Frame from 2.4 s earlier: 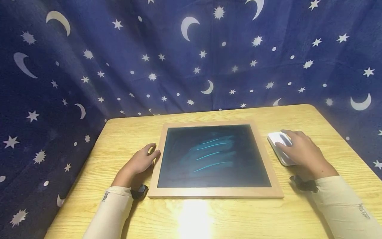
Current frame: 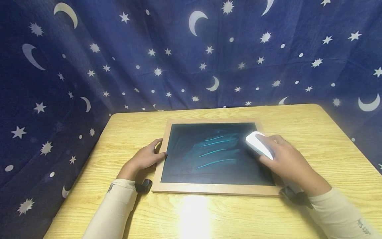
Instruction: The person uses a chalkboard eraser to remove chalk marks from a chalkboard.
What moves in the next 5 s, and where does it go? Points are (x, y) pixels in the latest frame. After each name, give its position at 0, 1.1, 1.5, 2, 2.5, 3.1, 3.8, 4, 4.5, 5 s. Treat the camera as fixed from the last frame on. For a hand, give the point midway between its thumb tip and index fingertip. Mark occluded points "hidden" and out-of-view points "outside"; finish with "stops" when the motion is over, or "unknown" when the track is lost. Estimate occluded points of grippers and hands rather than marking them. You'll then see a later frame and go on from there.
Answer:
white chalkboard eraser: (261, 147) (251, 157) (251, 158) (251, 158) (250, 158) (247, 158) (235, 159) (229, 160) (214, 163) (207, 165)
right hand: (262, 145) (251, 159) (251, 160) (249, 159) (248, 159) (244, 160) (232, 161) (226, 162) (210, 166) (202, 168)

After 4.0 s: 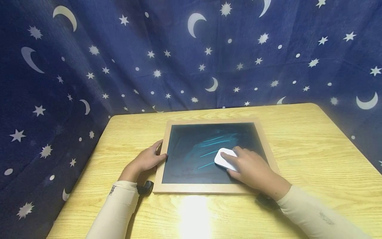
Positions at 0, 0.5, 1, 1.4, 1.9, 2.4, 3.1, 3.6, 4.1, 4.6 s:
white chalkboard eraser: (229, 159) (215, 163) (208, 165) (213, 163) (233, 158) (253, 156) (249, 156) (230, 159) (212, 162) (206, 163)
right hand: (226, 162) (211, 166) (203, 169) (208, 166) (229, 161) (250, 157) (247, 157) (227, 161) (207, 165) (202, 166)

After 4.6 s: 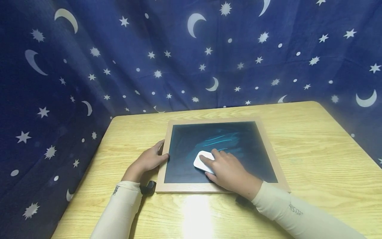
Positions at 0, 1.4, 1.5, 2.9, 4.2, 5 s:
white chalkboard eraser: (208, 163) (250, 146) (250, 146) (227, 149) (211, 152) (249, 145)
right hand: (204, 165) (248, 146) (248, 146) (224, 151) (208, 155) (247, 147)

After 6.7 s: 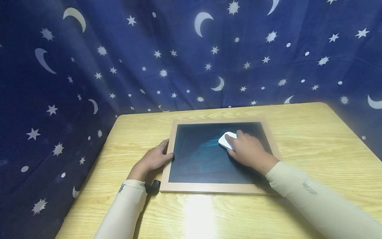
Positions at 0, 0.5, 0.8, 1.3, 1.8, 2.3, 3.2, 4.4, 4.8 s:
white chalkboard eraser: (231, 142) (216, 145) (217, 144) (236, 140) (260, 139) (257, 139) (227, 143) (228, 141) (245, 135)
right hand: (229, 143) (213, 146) (214, 146) (235, 141) (257, 139) (255, 139) (224, 144) (226, 142) (244, 136)

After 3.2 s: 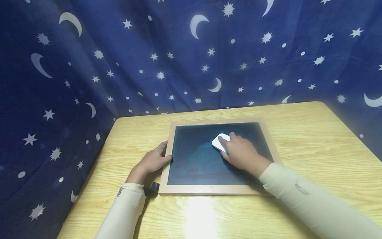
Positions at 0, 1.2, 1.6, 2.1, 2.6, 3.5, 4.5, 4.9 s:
white chalkboard eraser: (224, 143) (226, 142) (242, 136) (254, 134) (248, 134) (226, 138) (222, 139) (248, 135)
right hand: (222, 145) (224, 143) (241, 137) (252, 133) (246, 134) (224, 139) (220, 140) (246, 136)

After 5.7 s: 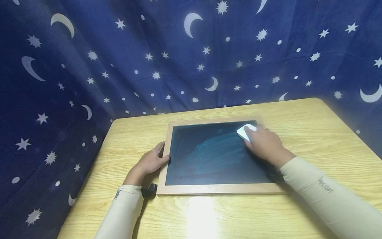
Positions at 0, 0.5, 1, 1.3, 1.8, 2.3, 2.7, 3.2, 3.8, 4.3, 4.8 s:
white chalkboard eraser: (249, 134) (230, 140) (211, 151) (209, 153) (224, 146) (248, 143) (252, 144) (250, 143) (261, 137) (272, 134) (281, 136)
right hand: (248, 135) (229, 142) (209, 155) (207, 156) (222, 149) (246, 145) (249, 145) (248, 143) (259, 136) (269, 131) (278, 130)

